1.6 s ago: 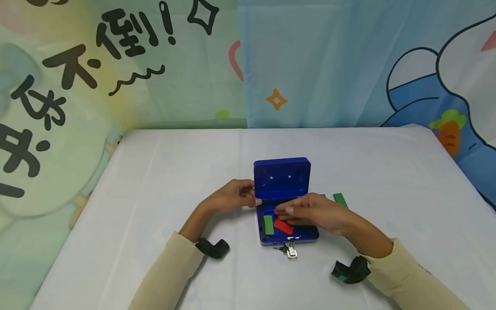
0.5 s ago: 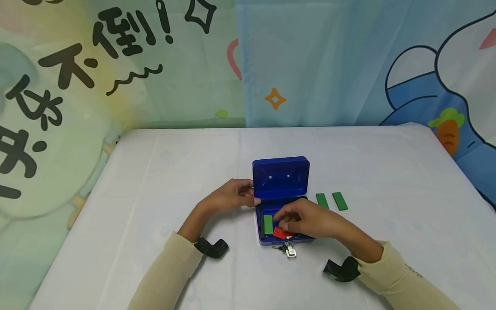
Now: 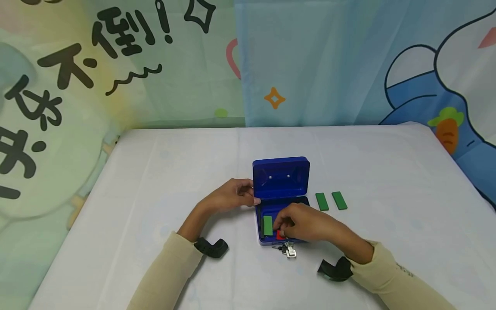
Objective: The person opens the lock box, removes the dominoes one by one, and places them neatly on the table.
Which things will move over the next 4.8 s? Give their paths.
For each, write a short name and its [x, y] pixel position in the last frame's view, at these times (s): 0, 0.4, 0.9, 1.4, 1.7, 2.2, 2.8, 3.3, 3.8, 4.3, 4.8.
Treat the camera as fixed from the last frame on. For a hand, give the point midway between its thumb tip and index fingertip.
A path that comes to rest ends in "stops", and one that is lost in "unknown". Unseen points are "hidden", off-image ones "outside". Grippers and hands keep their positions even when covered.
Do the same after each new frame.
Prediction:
red domino: [281, 235] [283, 233] [290, 218] [305, 205] [321, 197] [349, 189] [358, 194] [355, 197] [355, 196] [354, 198] [354, 200]
right hand: [286, 228] [287, 226] [292, 208] [310, 195] [325, 187] [353, 180] [361, 184] [358, 189] [357, 187] [357, 188] [360, 184]

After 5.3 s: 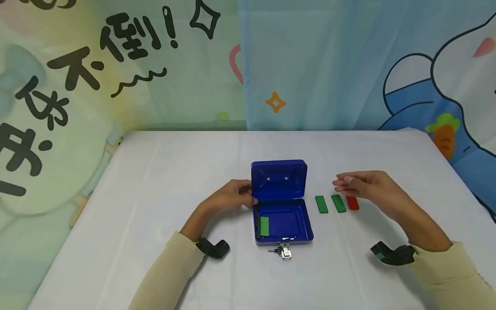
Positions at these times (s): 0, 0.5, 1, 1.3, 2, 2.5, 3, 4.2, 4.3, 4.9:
light green domino: [264, 226] [264, 226] [264, 226] [264, 226] [264, 226] [264, 232] [265, 231] [277, 215] [282, 211] [294, 206]
right hand: [346, 176] [327, 186] [308, 193] [295, 202] [281, 207] [276, 214] [272, 218] [284, 204] [288, 200] [300, 195]

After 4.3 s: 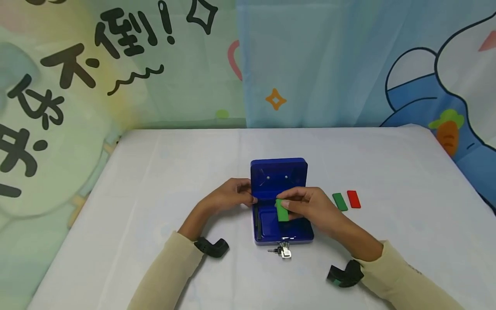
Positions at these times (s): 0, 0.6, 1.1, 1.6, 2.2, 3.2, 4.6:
light green domino: [282, 210] [295, 205] [312, 205] [338, 203] [360, 198] [371, 195] [371, 198]
right hand: [289, 199] [301, 194] [317, 195] [342, 193] [364, 187] [373, 185] [373, 188]

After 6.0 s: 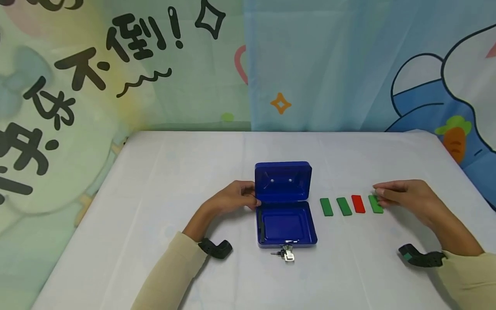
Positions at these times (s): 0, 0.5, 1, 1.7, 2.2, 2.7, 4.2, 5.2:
black domino: [263, 231] [263, 231] [263, 231] [263, 231] [263, 231] [263, 231] [266, 231] [273, 222]
right hand: [380, 187] [359, 185] [339, 190] [321, 200] [299, 207] [286, 213] [274, 222] [282, 209]

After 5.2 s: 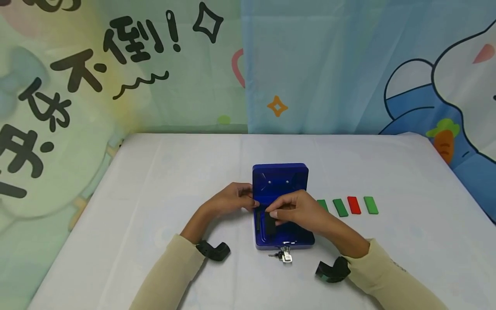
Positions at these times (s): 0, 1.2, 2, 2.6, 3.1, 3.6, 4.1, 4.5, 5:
black domino: [270, 223] [306, 220] [335, 203] [347, 197] [365, 196] [384, 203] stops
right hand: [279, 210] [314, 208] [340, 192] [357, 188] [373, 187] [385, 192] [389, 195] stops

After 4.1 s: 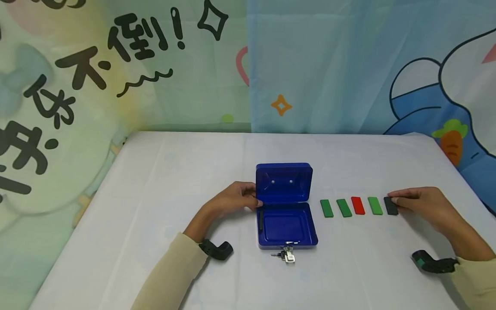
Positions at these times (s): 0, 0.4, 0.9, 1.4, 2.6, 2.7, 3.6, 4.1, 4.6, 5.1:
right hand: [394, 195] [395, 194] [395, 195] [397, 185] [353, 186] [348, 186] [306, 196] [289, 198] [278, 208] [273, 220]

